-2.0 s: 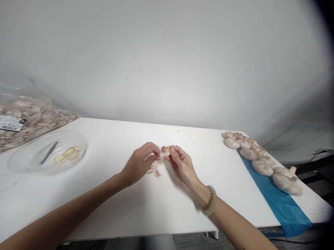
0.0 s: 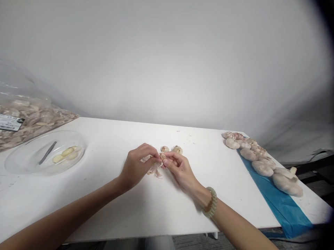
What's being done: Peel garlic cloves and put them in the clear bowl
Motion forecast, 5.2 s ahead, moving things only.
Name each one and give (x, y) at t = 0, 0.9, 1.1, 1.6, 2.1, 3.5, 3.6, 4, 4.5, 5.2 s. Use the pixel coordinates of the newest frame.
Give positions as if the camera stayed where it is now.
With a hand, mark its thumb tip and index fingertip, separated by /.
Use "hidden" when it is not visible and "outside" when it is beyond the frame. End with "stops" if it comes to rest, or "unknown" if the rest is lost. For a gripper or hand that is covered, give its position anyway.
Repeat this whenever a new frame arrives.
garlic clove: (162, 158) (162, 156) (165, 153) (170, 148) (166, 154) (163, 159) (162, 158) (164, 154) (165, 152) (173, 148)
right hand: (164, 160)/(161, 156) (166, 158)/(162, 154) (169, 154)/(166, 150) (174, 149)/(173, 146) (167, 157)/(170, 150) (162, 165)/(165, 158) (163, 163)/(165, 157) (166, 157)/(167, 154) (169, 153)/(168, 149) (176, 147)/(174, 145)

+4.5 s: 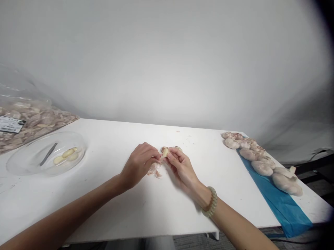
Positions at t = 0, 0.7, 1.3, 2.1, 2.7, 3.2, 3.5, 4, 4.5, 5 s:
garlic clove: (165, 153) (173, 148) (168, 152) (162, 158) stops
right hand: (169, 153)/(168, 150) (176, 148)/(173, 146) (171, 152)/(168, 146) (166, 156)/(164, 154) (166, 157)/(163, 157) (168, 155)/(165, 155) (167, 155)/(166, 155) (166, 156)/(165, 158) (163, 159)/(161, 154) (164, 157)/(160, 155)

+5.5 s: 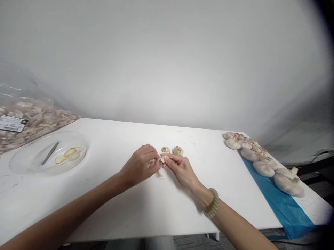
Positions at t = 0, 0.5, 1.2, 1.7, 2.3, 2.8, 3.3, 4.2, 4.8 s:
garlic clove: (162, 160) (163, 161) (165, 160) (166, 156) (165, 156) (165, 156) (164, 156) (163, 156) (169, 152)
left hand: (158, 159)/(159, 164) (155, 156)/(155, 162) (150, 152)/(150, 157) (153, 157)/(148, 163) (160, 158)/(164, 157) (158, 157)/(162, 159) (158, 157)/(160, 159) (159, 156)/(161, 160) (154, 149)/(155, 154)
right hand: (165, 158)/(160, 155) (164, 160)/(157, 157) (167, 157)/(164, 151) (168, 155)/(167, 153) (168, 156)/(166, 153) (168, 158)/(167, 155) (167, 158)/(166, 154) (165, 158)/(164, 155) (173, 150)/(170, 149)

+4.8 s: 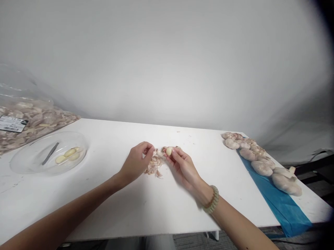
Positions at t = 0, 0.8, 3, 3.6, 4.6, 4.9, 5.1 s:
garlic clove: (164, 149) (164, 149) (169, 143) (162, 155) (162, 154) (162, 155) (160, 159)
left hand: (154, 148)/(154, 154) (160, 156)/(162, 150) (89, 124)/(82, 127) (158, 156)/(162, 152) (159, 157)/(160, 154) (159, 157)/(162, 152) (158, 156)/(159, 158)
right hand: (172, 150)/(169, 149) (170, 152)/(170, 153) (172, 146)/(168, 139) (165, 158)/(163, 154) (165, 159)/(162, 150) (164, 158)/(163, 155) (162, 161)/(162, 159)

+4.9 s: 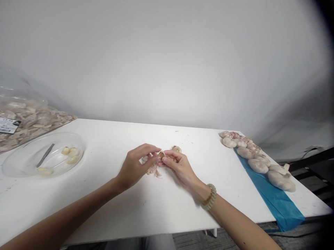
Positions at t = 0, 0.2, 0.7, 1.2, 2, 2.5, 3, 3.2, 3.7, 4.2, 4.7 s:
garlic clove: (161, 155) (160, 159) (159, 162) (159, 160) (168, 150) (165, 155) (161, 160) (161, 161) (160, 163) (160, 160) (165, 153)
left hand: (158, 157)/(161, 152) (157, 156)/(158, 158) (154, 160)/(156, 164) (154, 157)/(155, 163) (150, 153)/(153, 159) (152, 155)/(152, 159) (155, 155)/(159, 156) (156, 158)/(157, 160) (155, 157)/(155, 162) stops
right hand: (163, 158)/(162, 155) (161, 161)/(161, 159) (159, 167)/(161, 164) (161, 159)/(162, 161) (172, 148)/(170, 150) (168, 151)/(162, 150) (164, 156)/(157, 156) (164, 158)/(156, 156) (163, 159)/(155, 158) (163, 157)/(157, 160) (169, 151)/(164, 149)

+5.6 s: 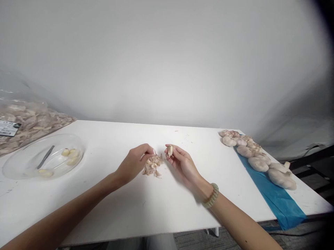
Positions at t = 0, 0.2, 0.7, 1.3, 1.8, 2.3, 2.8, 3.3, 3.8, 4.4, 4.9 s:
garlic clove: (170, 151) (166, 154) (161, 159) (160, 161) (159, 163) (159, 162) (162, 158) (164, 154) (170, 148) (164, 153) (160, 161)
left hand: (150, 153)/(152, 158) (151, 155)/(155, 157) (155, 157)/(161, 153) (154, 156)/(156, 160) (153, 156)/(155, 160) (151, 156)/(155, 161) (153, 157)/(156, 163) (153, 157)/(156, 163) (151, 156)/(155, 161) (152, 154)/(156, 155) (152, 156)/(156, 159)
right hand: (172, 148)/(167, 146) (168, 151)/(163, 150) (162, 156)/(157, 155) (160, 158)/(157, 160) (159, 158)/(157, 164) (160, 158)/(157, 163) (164, 153)/(162, 156) (167, 152)/(165, 150) (172, 146)/(171, 146) (166, 150)/(162, 152) (162, 157)/(158, 162)

